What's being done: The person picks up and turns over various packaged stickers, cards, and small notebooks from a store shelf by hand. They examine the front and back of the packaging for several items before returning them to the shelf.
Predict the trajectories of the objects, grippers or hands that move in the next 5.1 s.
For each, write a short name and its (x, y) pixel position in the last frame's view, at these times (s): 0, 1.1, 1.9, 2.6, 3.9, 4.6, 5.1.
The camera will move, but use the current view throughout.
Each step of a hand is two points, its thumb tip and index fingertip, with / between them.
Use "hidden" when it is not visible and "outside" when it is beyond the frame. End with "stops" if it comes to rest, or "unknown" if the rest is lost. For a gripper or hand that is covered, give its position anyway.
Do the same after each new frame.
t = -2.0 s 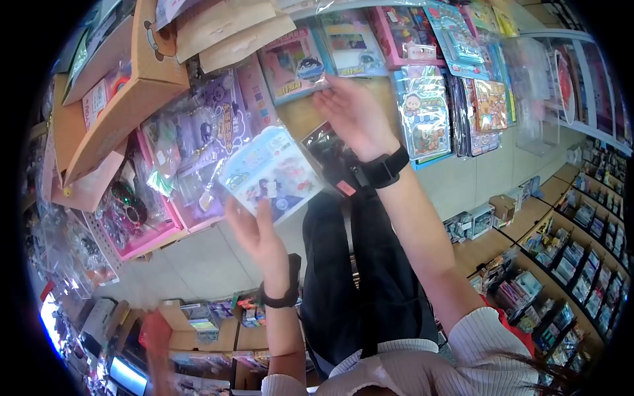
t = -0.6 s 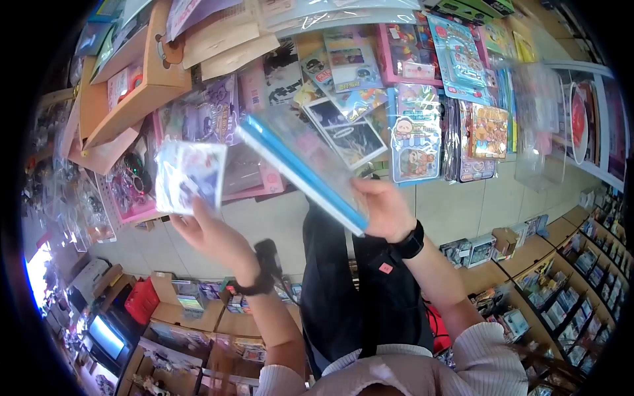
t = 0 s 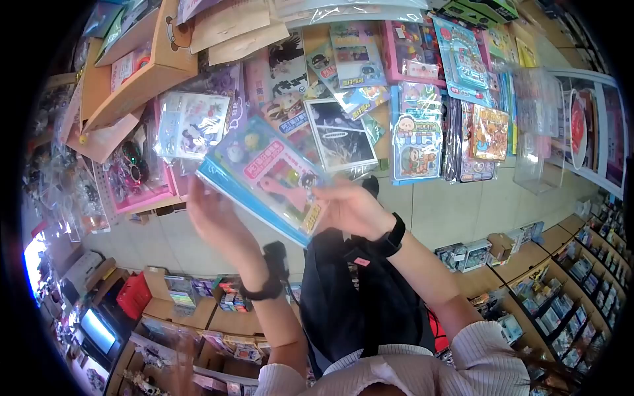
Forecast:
blue and pink sticker box stack: (266, 180) (273, 180) (321, 160) (252, 196) (255, 190) (324, 116) hidden
bunch of pastel sticker packs: (349, 64) (349, 64) (349, 64) (332, 65) (315, 55) (401, 109) (315, 111)
left hand: (195, 196)/(196, 176) (283, 198)/(256, 176) (321, 160)/(302, 142) (256, 218)/(238, 201) (256, 212)/(239, 191) (324, 133)/(289, 109) (343, 141)/(322, 119)
right hand: (318, 187)/(300, 183) (320, 158)/(309, 149) (352, 157)/(354, 128) (325, 90)/(347, 58) (318, 90)/(334, 67) (408, 115)/(406, 102) (347, 188)/(349, 136)

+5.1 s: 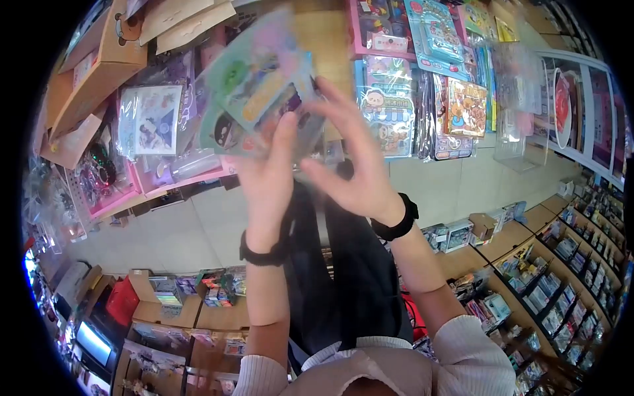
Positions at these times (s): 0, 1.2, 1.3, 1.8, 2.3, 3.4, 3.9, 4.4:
bunch of pastel sticker packs: (260, 87) (253, 110) (244, 110) (269, 148) (282, 150) (272, 146) (298, 143) (352, 139)
dark blue dragon booklet: hidden hidden hidden hidden (338, 148) (353, 104) (409, 96) (433, 113)
left hand: (295, 119)/(275, 97) (278, 129)/(255, 104) (271, 134)/(241, 106) (270, 167)/(257, 129) (276, 169)/(268, 134) (269, 159)/(260, 129) (288, 155)/(279, 129) (337, 154)/(323, 126)
right hand: (303, 170)/(301, 112) (309, 110)/(299, 89) (302, 118)/(299, 102) (305, 148)/(311, 145) (335, 146)/(344, 145) (395, 122)/(414, 100) (412, 132)/(418, 112) (427, 146)/(417, 129)

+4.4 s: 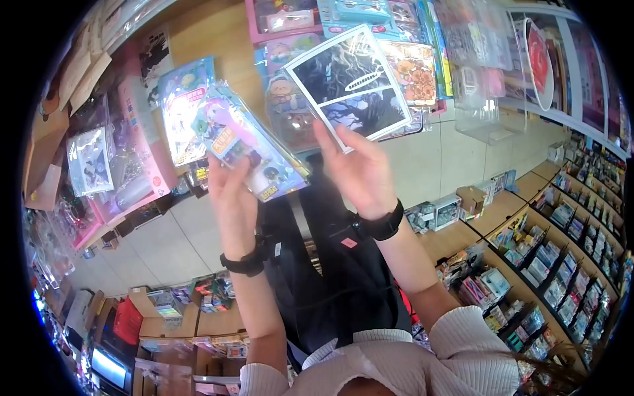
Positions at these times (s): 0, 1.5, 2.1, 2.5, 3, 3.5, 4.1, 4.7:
bunch of pastel sticker packs: (250, 142) (277, 130) (267, 134) (257, 138) (257, 137) (263, 107) (261, 91) (253, 96)
dark blue dragon booklet: (349, 87) (374, 87) (334, 120) (328, 123) (332, 121) (340, 110) (322, 98) (314, 97)
left hand: (240, 160)/(227, 132) (273, 147)/(256, 121) (258, 149)/(248, 128) (254, 163)/(244, 137) (263, 159)/(241, 134) (282, 123)/(229, 106) (274, 133)/(242, 105) (152, 180)/(136, 158)
right hand: (345, 129)/(333, 111) (371, 120)/(355, 103) (373, 145)/(382, 153) (365, 146)/(372, 156) (362, 145)/(370, 152) (371, 138)/(376, 144) (350, 150)/(334, 123) (148, 87)/(160, 70)

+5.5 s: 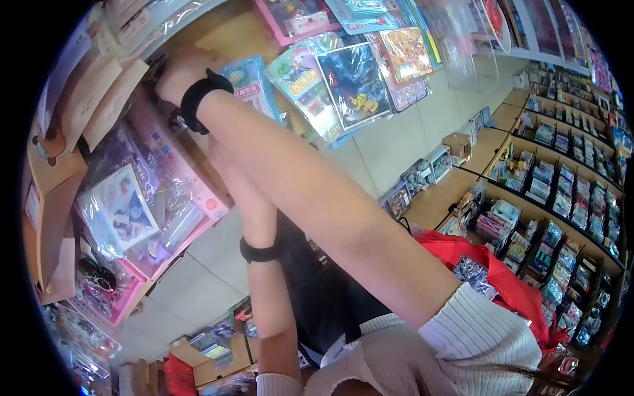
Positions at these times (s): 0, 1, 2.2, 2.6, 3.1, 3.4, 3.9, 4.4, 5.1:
blue and pink sticker box stack: (250, 89) hidden (248, 106) (252, 98) (241, 103) (229, 177) (221, 196) (240, 95) (129, 193)
white anime notebook: hidden (247, 111) (224, 224) (211, 227) (199, 235) (195, 218) (215, 169) (246, 114) (147, 213)
left hand: (262, 149)/(229, 133) (243, 176)/(216, 155) (241, 250)/(200, 245) (225, 251)/(187, 250) (216, 258)/(180, 257) (224, 238)/(190, 232) (245, 228)/(209, 202) (215, 130)/(191, 110) (156, 205)/(137, 201)
right hand: (172, 86)/(179, 77) (278, 102)/(288, 65) (242, 159)/(275, 108) (230, 145)/(259, 87) (223, 160)/(262, 83) (250, 242)/(232, 177) (263, 250)/(236, 201) (246, 106)/(237, 67) (231, 105)/(221, 95)

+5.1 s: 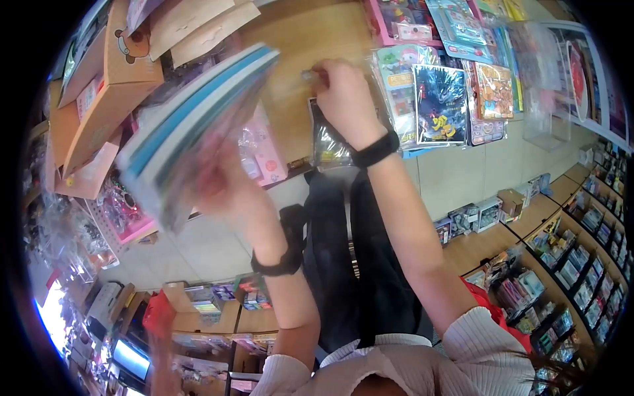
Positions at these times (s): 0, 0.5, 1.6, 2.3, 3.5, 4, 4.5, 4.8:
blue and pink sticker box stack: (195, 124) (201, 144) (301, 79) (299, 70) (290, 47) (282, 48) stops
white anime notebook: (208, 147) (208, 169) (317, 87) hidden hidden hidden hidden hidden
black packet with yellow lettering: (333, 139) (333, 139) (333, 139) (333, 139) (333, 139) (333, 139) (361, 137) (368, 181)
left hand: (221, 142)/(203, 131) (215, 170)/(191, 164) (312, 96)/(305, 82) (302, 85)/(289, 70) (309, 105)/(297, 79) (314, 158)/(316, 148) (339, 164)/(316, 156) (342, 206)/(312, 193)
right hand: (322, 82)/(316, 70) (364, 146)/(368, 142) (354, 86)/(371, 44) (336, 100)/(346, 86) (339, 29)/(339, 14) (463, 203)/(464, 208) (419, 193)/(416, 189) (392, 189)/(373, 174)

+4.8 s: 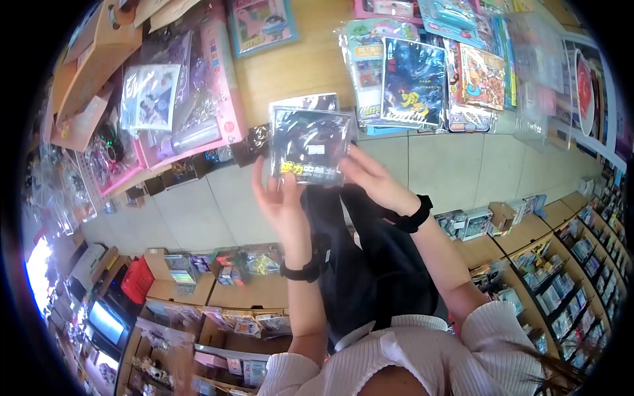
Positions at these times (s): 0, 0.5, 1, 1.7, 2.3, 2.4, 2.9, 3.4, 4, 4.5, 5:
dark blue dragon booklet: (412, 82) (412, 82) (412, 82) (412, 82) (412, 82) (412, 82) (412, 82) (412, 82) (398, 85) (419, 80) (297, 125)
black packet with yellow lettering: (310, 146) (277, 145) (257, 144) (274, 146) (263, 139) (260, 136) (260, 122) (259, 109) (220, 120) (288, 126) (258, 137)
red fiery cartoon booklet: (305, 102) (334, 124) (352, 112) (309, 129) (297, 124) (295, 123) (279, 80) (291, 93) (318, 78) stops
left hand: (290, 173)/(266, 158) (264, 186)/(255, 181) (253, 185)/(242, 178) (299, 179)/(283, 156) (304, 164)/(293, 142) (302, 162)/(292, 141) (275, 117)/(272, 104) (279, 127)/(277, 125) (212, 163)/(213, 156) (264, 164)/(268, 153) (271, 166)/(275, 148)
right hand: (343, 161)/(329, 145) (344, 147)/(342, 134) (381, 121)/(365, 114) (343, 132)/(347, 116) (327, 128)/(337, 103) (326, 129)/(337, 102) (361, 109)/(368, 77) (411, 118)/(452, 102) (407, 113)/(438, 104) (428, 108)/(441, 100) (339, 149)/(345, 116)

